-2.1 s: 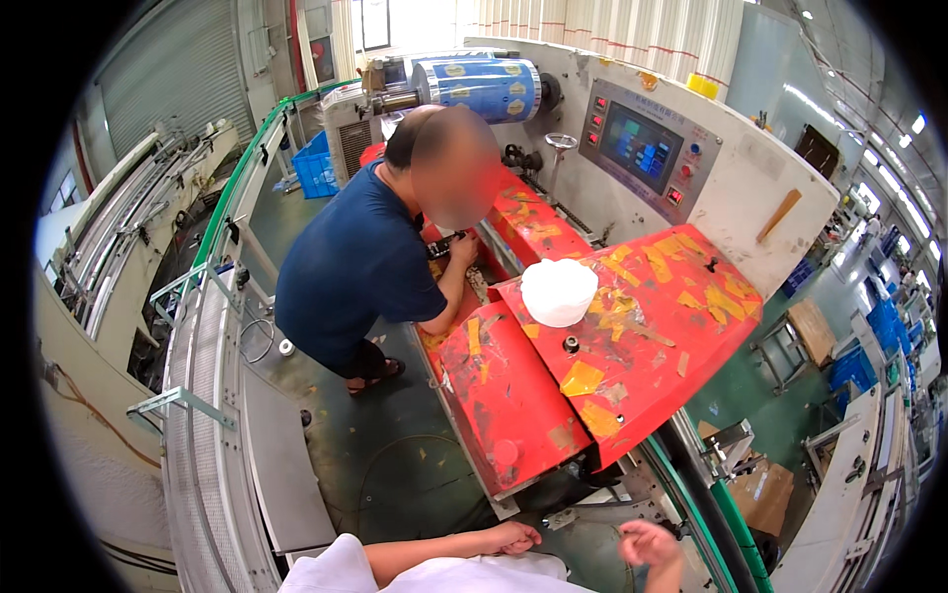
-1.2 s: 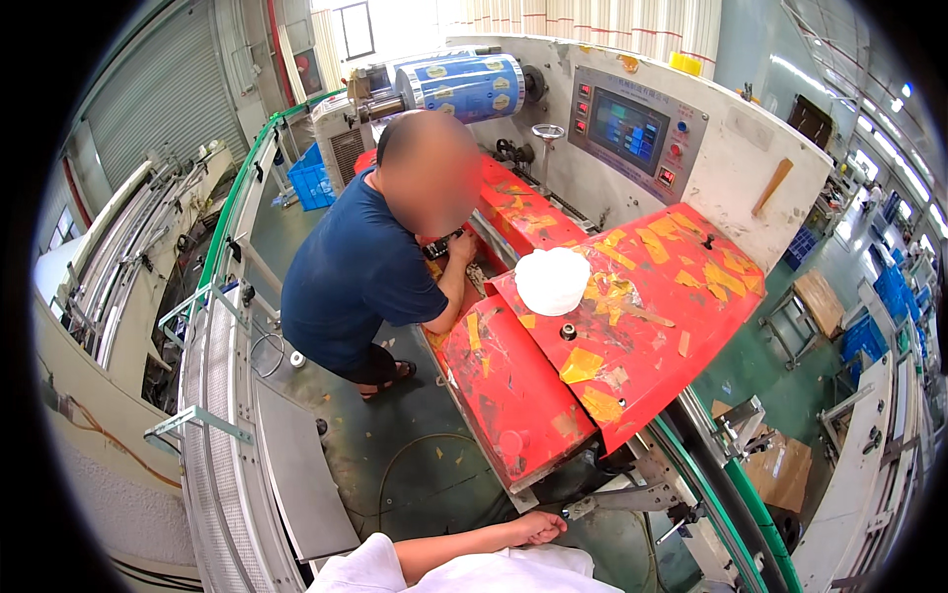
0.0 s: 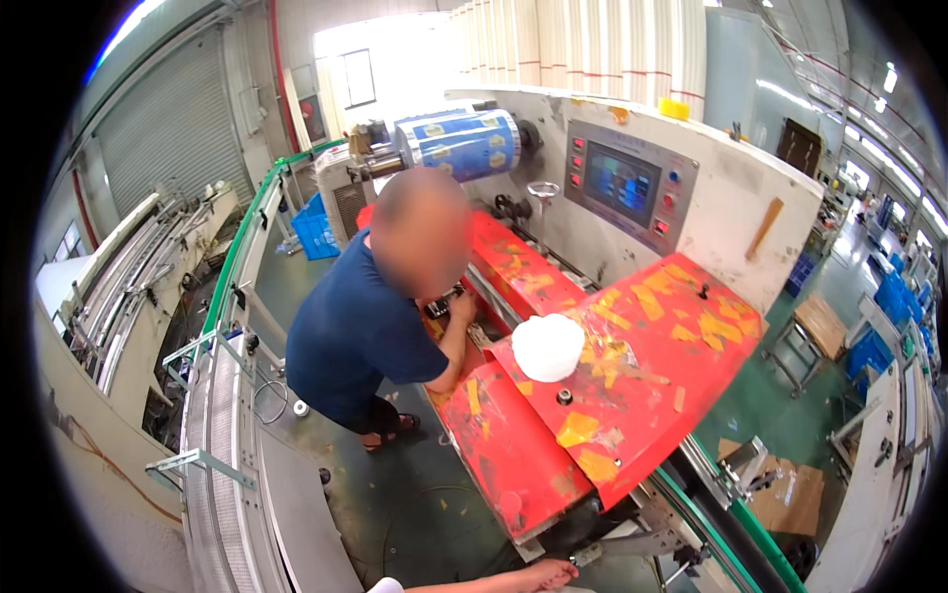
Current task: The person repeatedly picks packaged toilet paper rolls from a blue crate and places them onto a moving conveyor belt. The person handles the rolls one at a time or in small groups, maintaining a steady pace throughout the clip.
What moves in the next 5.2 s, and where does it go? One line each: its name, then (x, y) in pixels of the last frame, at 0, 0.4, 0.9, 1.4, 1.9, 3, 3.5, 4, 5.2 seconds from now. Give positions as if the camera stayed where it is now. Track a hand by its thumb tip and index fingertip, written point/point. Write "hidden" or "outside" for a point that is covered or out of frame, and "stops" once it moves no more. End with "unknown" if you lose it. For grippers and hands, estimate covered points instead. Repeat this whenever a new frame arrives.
left hand: (567, 572)/(576, 570) (565, 575)/(578, 570) (578, 578)/(589, 577) outside outside unknown
right hand: (596, 489)/(606, 478) (594, 488)/(601, 477) (618, 587)/(624, 581) outside outside unknown

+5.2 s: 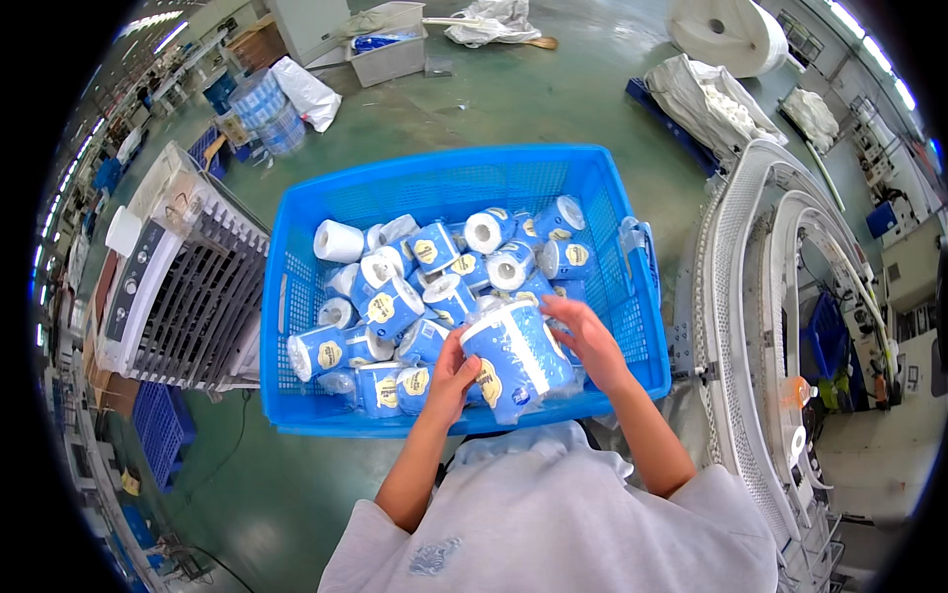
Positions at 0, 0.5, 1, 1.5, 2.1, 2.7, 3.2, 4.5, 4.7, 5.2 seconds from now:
blue wrapped toilet paper roll: (517, 360) (549, 386) (569, 383) (568, 357) (553, 410) (414, 507) (361, 485) (620, 540) (625, 531) (655, 565)
blue wrapped toilet paper roll: hidden hidden hidden hidden hidden hidden hidden (574, 346) (580, 338) (682, 353)
left hand: (478, 356)/(476, 329) (499, 365)/(510, 349) (511, 361)/(520, 370) (516, 352)/(531, 357) (498, 380)/(528, 378) (368, 471)/(395, 461) (340, 424)/(360, 440) (570, 344)/(580, 321) (568, 338)/(576, 314) (662, 358)/(664, 328)
right hand: (575, 329)/(553, 302) (556, 317)/(543, 328) (552, 369)/(536, 360) (551, 406)/(540, 384) (561, 365)/(541, 376) (434, 389)/(444, 357) (451, 383)/(453, 355) (638, 558)/(635, 539) (646, 553)/(643, 534) (663, 586)/(666, 570)

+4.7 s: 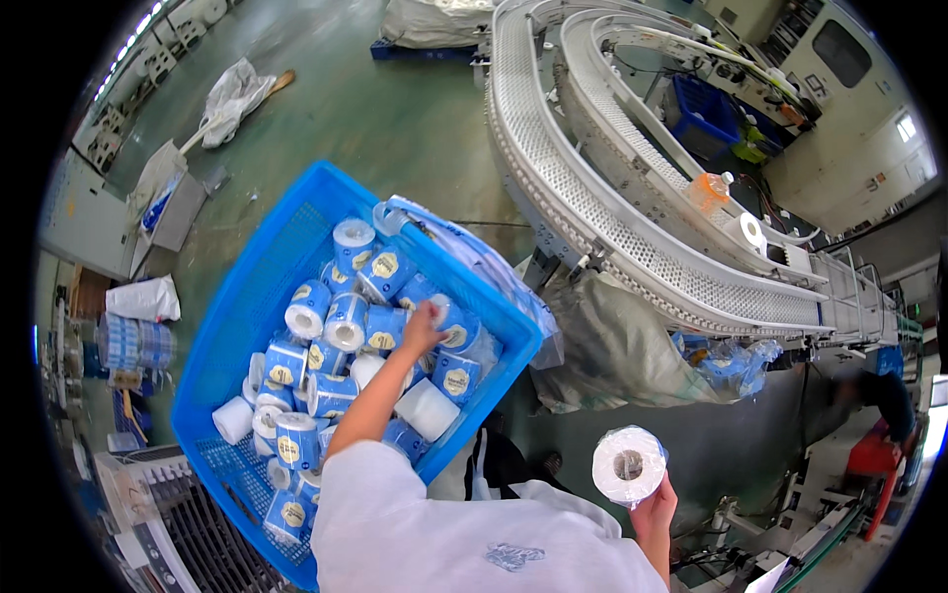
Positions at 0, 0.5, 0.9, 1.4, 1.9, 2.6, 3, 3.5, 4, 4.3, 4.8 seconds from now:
blue wrapped toilet paper roll: (630, 466) (692, 465) (777, 493) (802, 531) (783, 590) (789, 588) hidden hidden hidden hidden hidden
blue wrapped toilet paper roll: (453, 325) (510, 301) (767, 419) (823, 453) (844, 473) (845, 522) (843, 536) stops
left hand: (444, 334)/(432, 309) (477, 339)/(466, 296) (766, 420)/(760, 407) (830, 442)/(822, 442) (854, 462)/(843, 465) (852, 515)/(850, 510) (846, 530)/(849, 525) (851, 524)/(854, 519) (855, 521)/(843, 527) (856, 520)/(845, 528) (851, 521)/(841, 535)
right hand: (667, 471)/(650, 456) (718, 474)/(708, 460) (777, 517)/(778, 505) (794, 551)/(795, 546) outside (792, 588)/(786, 592) (842, 541)/(835, 549) (847, 537)/(841, 542) (849, 540)/(841, 543) (844, 542)/(837, 541) (842, 543)/(833, 554)

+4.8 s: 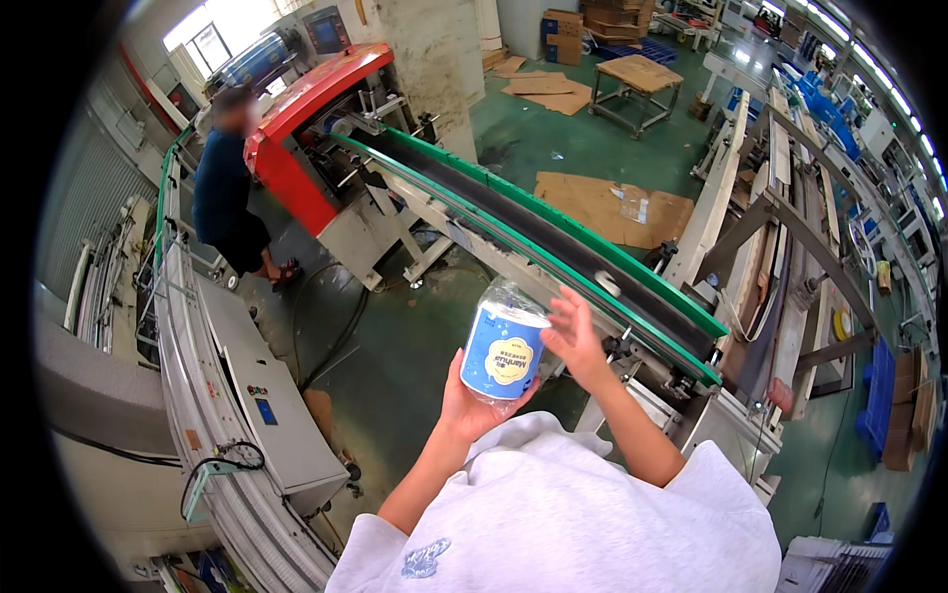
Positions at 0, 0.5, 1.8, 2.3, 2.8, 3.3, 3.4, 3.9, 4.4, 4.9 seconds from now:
blue wrapped toilet paper roll: (504, 350) (593, 257) (675, 319) hidden hidden hidden hidden hidden hidden hidden
left hand: (463, 348)/(514, 343) (500, 383)/(514, 376) (491, 470)/(500, 461) outside outside outside outside unknown
right hand: (541, 338)/(562, 297) (583, 277)/(619, 231) (676, 287)/(682, 272) outside outside outside outside unknown

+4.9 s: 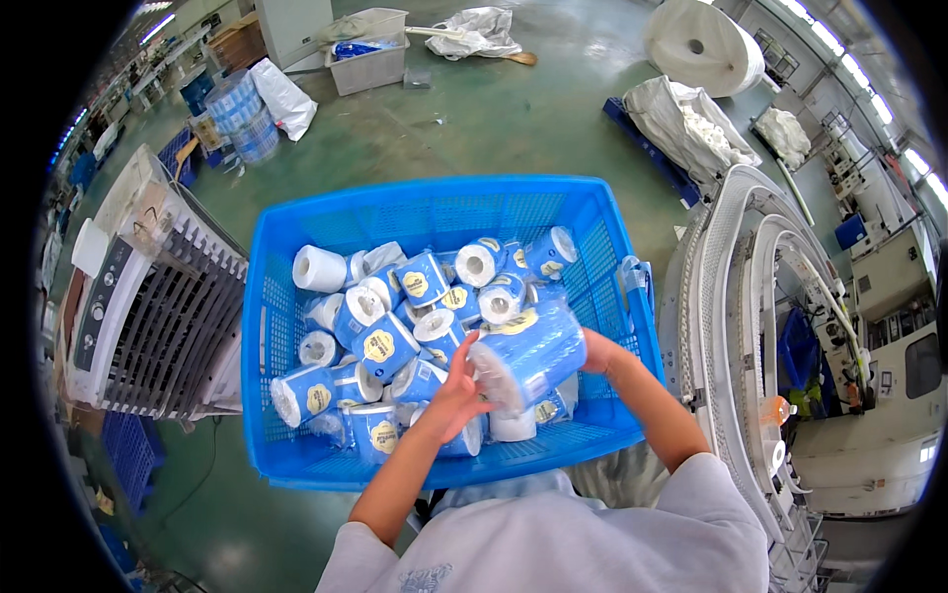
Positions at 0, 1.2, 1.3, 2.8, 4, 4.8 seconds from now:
blue wrapped toilet paper roll: (529, 356) (426, 527) (431, 533) (486, 579) outside outside
blue wrapped toilet paper roll: hidden (529, 335) (537, 335) (538, 428) (521, 564) outside
blue wrapped toilet paper roll: hidden hidden hidden hidden (522, 319) outside
left hand: (467, 373)/(472, 340) (371, 489)/(422, 475) (376, 498)/(430, 489) (475, 417)/(488, 407) (453, 528)/(473, 491) outside
right hand: (548, 331)/(532, 332) (518, 343)/(526, 308) (522, 345)/(526, 308) (529, 414)/(506, 397) (557, 308)/(536, 279) outside

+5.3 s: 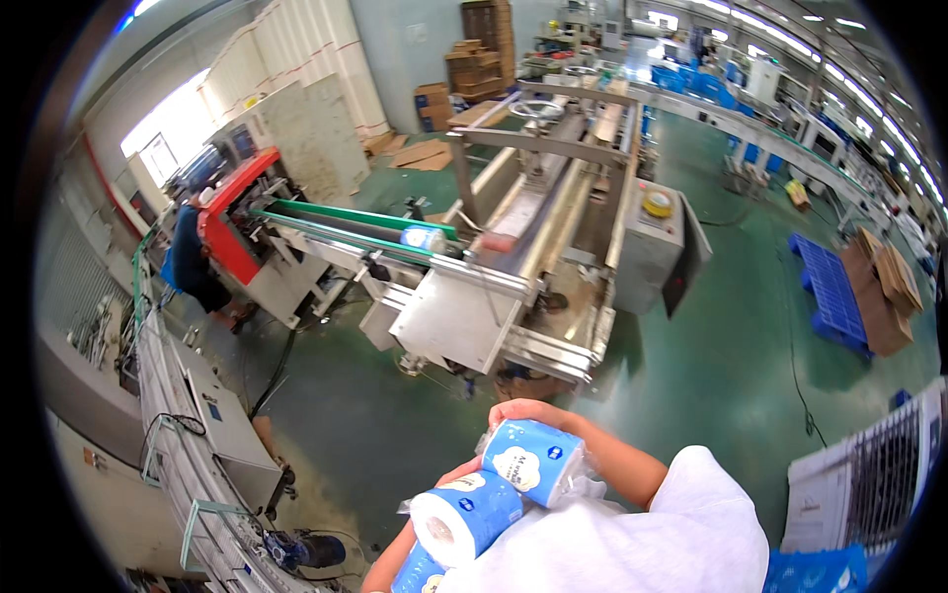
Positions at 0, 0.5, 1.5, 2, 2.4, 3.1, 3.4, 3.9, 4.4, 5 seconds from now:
blue wrapped toilet paper roll: (425, 240) (425, 235) (366, 234) (370, 239) (411, 227) (443, 251) (404, 214) (373, 246) stops
blue wrapped toilet paper roll: (421, 572) (321, 476) (227, 327) (240, 273) (256, 247) (258, 245) (255, 247) (252, 249) (248, 263) (245, 251)
blue wrapped toilet paper roll: (467, 517) (346, 438) (255, 312) (272, 263) (286, 243) (286, 242) (285, 244) (287, 245) (282, 257) (277, 238)
blue wrapped toilet paper roll: (533, 461) (392, 378) (299, 286) (316, 250) (328, 242) (325, 247) (326, 246) (328, 245) (305, 235) (394, 240)
left hand: (485, 464)/(508, 457) (343, 390)/(365, 387) (270, 283)/(285, 286) (291, 239)/(305, 245) (314, 223)/(328, 231) (310, 226)/(323, 235) (311, 227)/(324, 236) (314, 229)/(328, 239) (306, 241)/(319, 251) (295, 219)/(309, 226)
right hand: (504, 418)/(496, 433) (423, 251)/(430, 245) (374, 230)/(379, 234) (380, 233)/(395, 241) (390, 243)/(400, 243) (448, 247)/(473, 248) (407, 234)/(418, 212) (349, 223)/(364, 223) (310, 212)/(311, 223) (408, 220)/(414, 239)

